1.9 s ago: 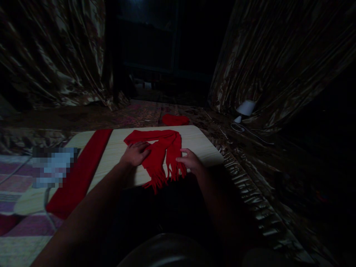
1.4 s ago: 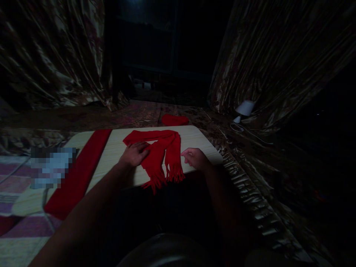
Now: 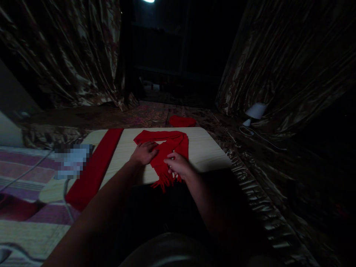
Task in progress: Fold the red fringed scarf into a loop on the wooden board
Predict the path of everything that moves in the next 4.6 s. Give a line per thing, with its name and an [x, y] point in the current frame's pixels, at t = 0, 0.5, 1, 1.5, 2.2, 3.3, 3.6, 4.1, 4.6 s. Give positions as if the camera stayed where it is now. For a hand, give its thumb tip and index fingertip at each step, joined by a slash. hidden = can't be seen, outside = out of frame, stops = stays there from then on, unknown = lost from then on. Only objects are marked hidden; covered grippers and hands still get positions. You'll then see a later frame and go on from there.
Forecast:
right hand: [163, 161]/[165, 158] [162, 163]/[162, 161] [167, 178]/[163, 182] [164, 161]/[168, 159] [171, 162]/[175, 162] [171, 162]/[174, 162] [162, 174]/[164, 167] [179, 164]/[174, 166] [184, 166]/[175, 166]

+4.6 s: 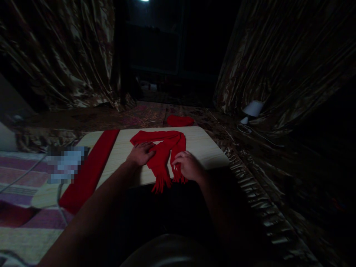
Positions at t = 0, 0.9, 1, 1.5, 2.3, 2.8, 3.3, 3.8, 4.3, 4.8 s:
left hand: [155, 151]/[155, 144] [154, 151]/[154, 144] [154, 151]/[154, 144] [158, 158]/[160, 149] [158, 158]/[160, 151] [157, 158]/[159, 151] [155, 159]/[154, 150] [155, 159]/[153, 151] [147, 145]/[146, 139] [149, 148]/[150, 142]
right hand: [181, 165]/[173, 167] [181, 151]/[175, 149] [180, 151]/[176, 151] [181, 151]/[176, 151] [181, 151]/[177, 151] [181, 152]/[176, 151] [180, 152]/[176, 151] [176, 152]/[173, 153] [176, 139]/[172, 132] [179, 136]/[173, 131]

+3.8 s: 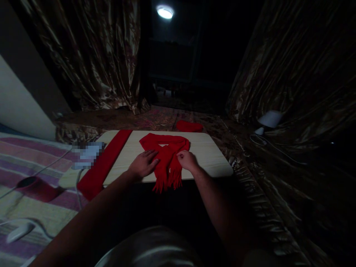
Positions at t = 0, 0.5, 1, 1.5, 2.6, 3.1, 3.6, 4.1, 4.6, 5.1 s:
left hand: [159, 160]/[158, 152] [153, 146]/[154, 141] [156, 149]/[157, 144] [155, 146]/[156, 138] unknown
right hand: [179, 156]/[176, 156] [182, 143]/[178, 136] [185, 141]/[179, 135] [172, 139]/[173, 132] [190, 148]/[194, 144] [192, 150]/[193, 147] [192, 150]/[193, 148] [191, 149]/[191, 151] [183, 151]/[184, 151] [191, 144]/[193, 144]

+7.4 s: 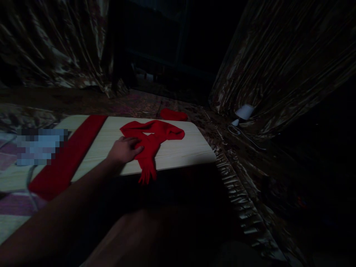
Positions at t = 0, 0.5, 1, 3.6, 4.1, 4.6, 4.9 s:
red fringed scarf: [153, 139] [149, 129] [150, 140] [140, 133] [145, 133] [151, 136] [150, 135]
left hand: [143, 147]/[140, 141] [142, 145]/[142, 136] [143, 147]/[143, 140] [112, 129]/[109, 130] [116, 134]/[114, 132] [115, 134]/[110, 133] [123, 136]/[115, 137]

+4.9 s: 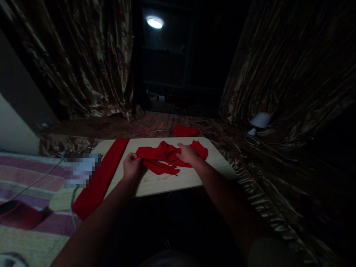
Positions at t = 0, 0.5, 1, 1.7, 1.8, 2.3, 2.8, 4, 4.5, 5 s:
red fringed scarf: [167, 154] [172, 152] [171, 152] [169, 149] [168, 147] [162, 155] [169, 151] [169, 139] [168, 155] [172, 153]
left hand: [143, 157]/[137, 158] [134, 154]/[135, 154] [123, 154]/[128, 147] [127, 153]/[132, 147] [127, 153]/[132, 147] [124, 154]/[130, 147] [125, 154]/[130, 147] [125, 153]/[132, 148] [120, 152]/[127, 146] [125, 152]/[131, 146]
right hand: [177, 154]/[178, 146] [201, 128]/[197, 131] unknown

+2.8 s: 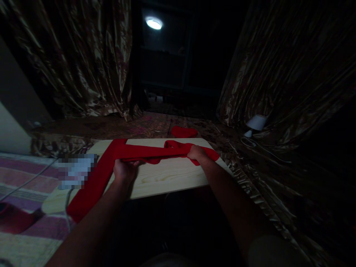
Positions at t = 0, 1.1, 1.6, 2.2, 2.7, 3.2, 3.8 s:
red fringed scarf: [167, 152] [167, 140] [166, 157] [170, 154] [174, 146] [178, 157] [176, 157]
right hand: [188, 156]/[190, 152] [200, 138]/[201, 126] [184, 154]/[184, 143] [193, 157]/[193, 153] [211, 138]/[210, 136] [199, 135]/[198, 135] [178, 151]/[180, 149]

